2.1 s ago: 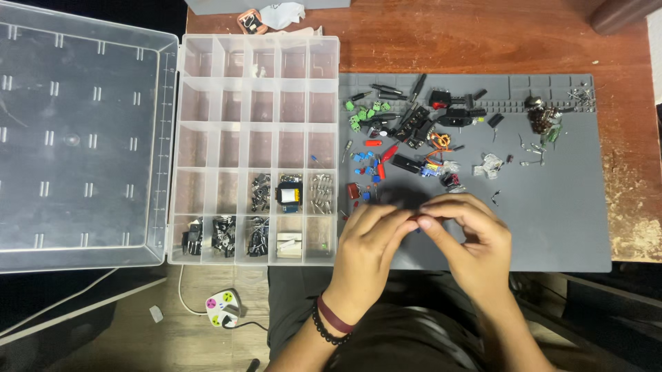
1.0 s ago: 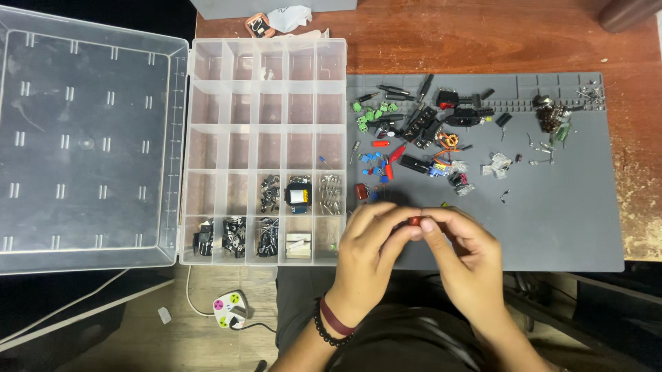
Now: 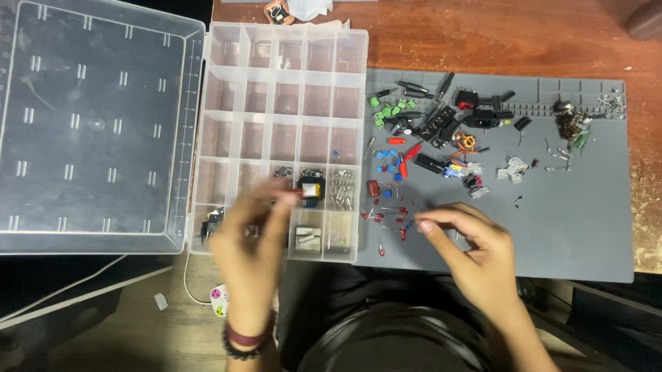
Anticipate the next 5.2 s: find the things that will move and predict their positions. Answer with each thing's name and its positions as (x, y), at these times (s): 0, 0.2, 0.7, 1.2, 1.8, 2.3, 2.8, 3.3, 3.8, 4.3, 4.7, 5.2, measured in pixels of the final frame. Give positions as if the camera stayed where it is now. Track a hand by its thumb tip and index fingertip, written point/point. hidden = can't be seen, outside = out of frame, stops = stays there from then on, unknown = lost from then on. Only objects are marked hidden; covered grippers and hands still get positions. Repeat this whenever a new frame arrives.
dark red film capacitor: (297, 193) (249, 187) (251, 188) stops
dark red film capacitor: (372, 188) (372, 188) (372, 188) (396, 195) (434, 215) (442, 210) (439, 209) (444, 208) (439, 210) (434, 215) (442, 213) (432, 210)
left hand: (292, 199)/(290, 194) (242, 187)/(241, 184) (255, 195)/(252, 190) (280, 199)/(279, 187) (439, 223)/(444, 203) (436, 206)/(439, 207) (427, 204)/(434, 215) (439, 212)/(454, 198) (442, 216)/(434, 210) (431, 206)/(433, 206) (441, 215)/(442, 206) (426, 208)/(429, 196)
right hand: (422, 224)/(417, 224) (427, 223)/(421, 222) (389, 197)/(383, 183) (390, 202)/(393, 187) (436, 203)/(438, 214) (440, 215)/(443, 205) (441, 211)/(437, 196) (450, 201)/(436, 199) (449, 205)/(438, 217) (426, 222)/(432, 203) (442, 214)/(434, 211) (422, 228)/(431, 198)

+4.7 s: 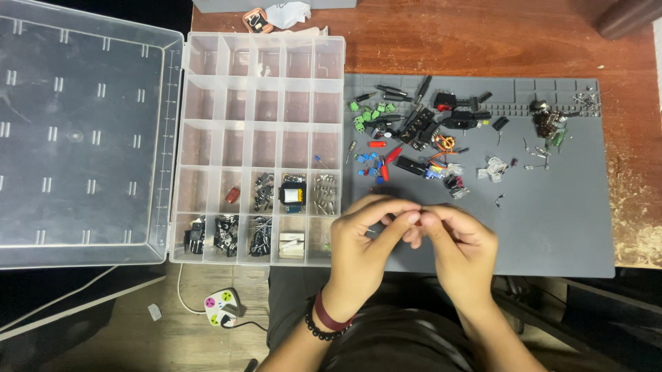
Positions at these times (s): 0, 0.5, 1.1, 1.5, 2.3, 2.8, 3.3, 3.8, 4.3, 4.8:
dark red film capacitor: (420, 213) (410, 210) (418, 212) (413, 210) (424, 201) (420, 207) (416, 214) (222, 173) (227, 178) (233, 181)
left hand: (416, 215)/(418, 206) (402, 209)/(405, 196) (414, 214)/(411, 208) (406, 210)/(404, 216) (423, 204)/(426, 191) (424, 211)/(422, 200) (412, 219)/(421, 202) (227, 179)/(216, 170) (220, 191)/(222, 185) (254, 198)/(258, 193)
right hand: (420, 214)/(412, 212) (401, 229)/(409, 199) (427, 212)/(414, 214) (408, 222)/(413, 195) (436, 199)/(422, 193) (424, 210)/(425, 202) (425, 214)/(438, 216) (428, 212)/(431, 209) (423, 213)/(426, 210) (383, 192)/(381, 192)

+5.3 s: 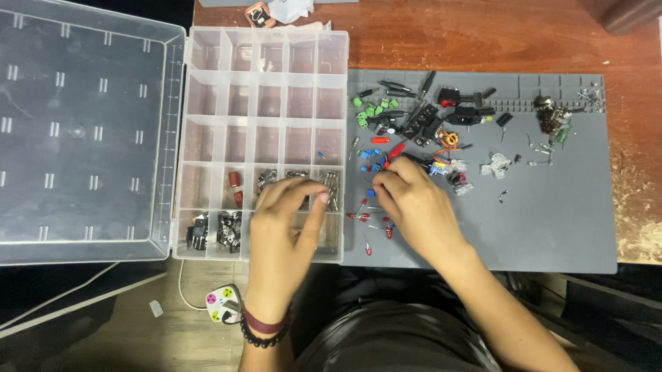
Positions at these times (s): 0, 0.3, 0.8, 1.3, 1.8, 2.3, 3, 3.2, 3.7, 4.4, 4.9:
tiny component with thin wire leads: (382, 189) (382, 188) (412, 198) (416, 206) (425, 208) (424, 209) (425, 208) (425, 208) (426, 207) (427, 214) (430, 214)
left hand: (320, 197)/(324, 189) (370, 198)/(373, 181) (410, 200)/(406, 198) (416, 209)/(415, 207) (422, 216)/(426, 202) (415, 213)/(426, 210) (423, 212)/(425, 208) (420, 208)/(422, 208) (422, 210)/(420, 210) (424, 214)/(426, 212) (428, 219)/(428, 209)
right hand: (380, 189)/(380, 185) (395, 192)/(394, 190) (418, 199)/(417, 200) (421, 205)/(420, 205) (434, 207)/(432, 209) (424, 211)/(420, 212) (427, 209)/(430, 204) (427, 211)/(427, 206) (431, 210)/(429, 208) (430, 212)/(431, 210) (433, 213)/(434, 213)

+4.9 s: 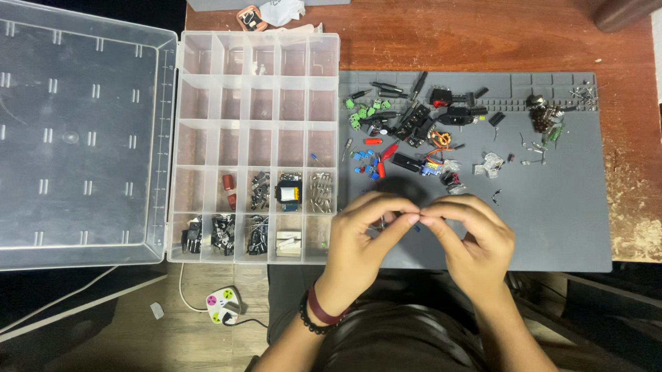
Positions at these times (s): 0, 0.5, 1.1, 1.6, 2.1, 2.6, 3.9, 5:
left hand: (418, 218)/(418, 209) (409, 208)/(408, 204) (404, 212)/(404, 208) (255, 201)/(249, 195) (217, 198)/(217, 190) (269, 206)/(263, 199) (308, 212)/(306, 206) (333, 212)/(332, 207)
right hand: (424, 213)/(424, 213) (422, 214)/(421, 209) (415, 210)/(416, 208) (423, 207)/(420, 208) (411, 205)/(410, 203) (381, 196)/(376, 184) (380, 186)/(374, 175) (383, 190)/(386, 191)

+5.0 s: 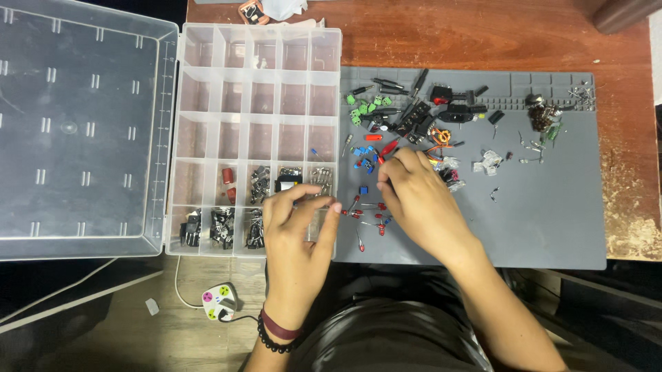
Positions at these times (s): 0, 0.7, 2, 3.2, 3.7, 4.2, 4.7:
tiny component with thin wire leads: hidden (402, 175) (403, 199) (416, 211) (413, 216) (424, 213) (425, 201)
left hand: (333, 206)/(332, 201) (366, 185)/(373, 176) (397, 201)/(394, 200) (411, 209)/(412, 209) (411, 222)/(412, 222) (421, 219)/(424, 212) (417, 205)/(424, 201)
right hand: (383, 185)/(386, 187) (410, 181)/(412, 177) (408, 201)/(407, 198) (421, 213)/(421, 211) (425, 219)/(414, 222) (431, 209)/(428, 209) (432, 196)/(432, 196)

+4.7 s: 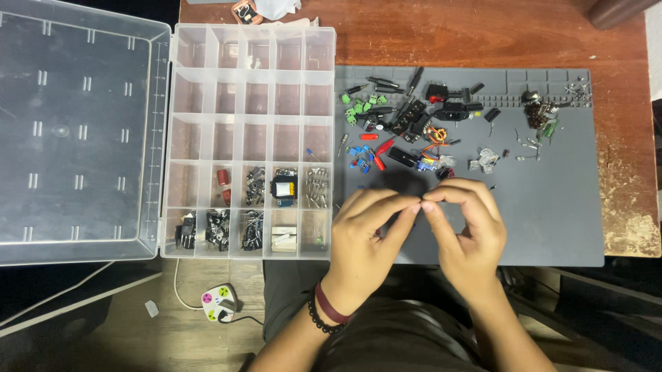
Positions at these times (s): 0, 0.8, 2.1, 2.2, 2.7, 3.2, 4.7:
blue square trimmer potentiometer: (359, 190) (359, 190) (359, 190) (359, 190) (359, 190) (359, 190) (256, 194)
left hand: (413, 205)/(420, 202) (412, 206)/(414, 204) (221, 195)/(209, 190) (211, 193)/(204, 186) (222, 194)/(216, 195) (204, 205)/(208, 209) (256, 202)/(251, 193)
right hand: (428, 196)/(428, 196) (432, 206)/(432, 203) (456, 198)/(459, 197) (465, 200)/(466, 198) (461, 197)/(464, 194) (373, 196)/(365, 191) (437, 209)/(435, 207)

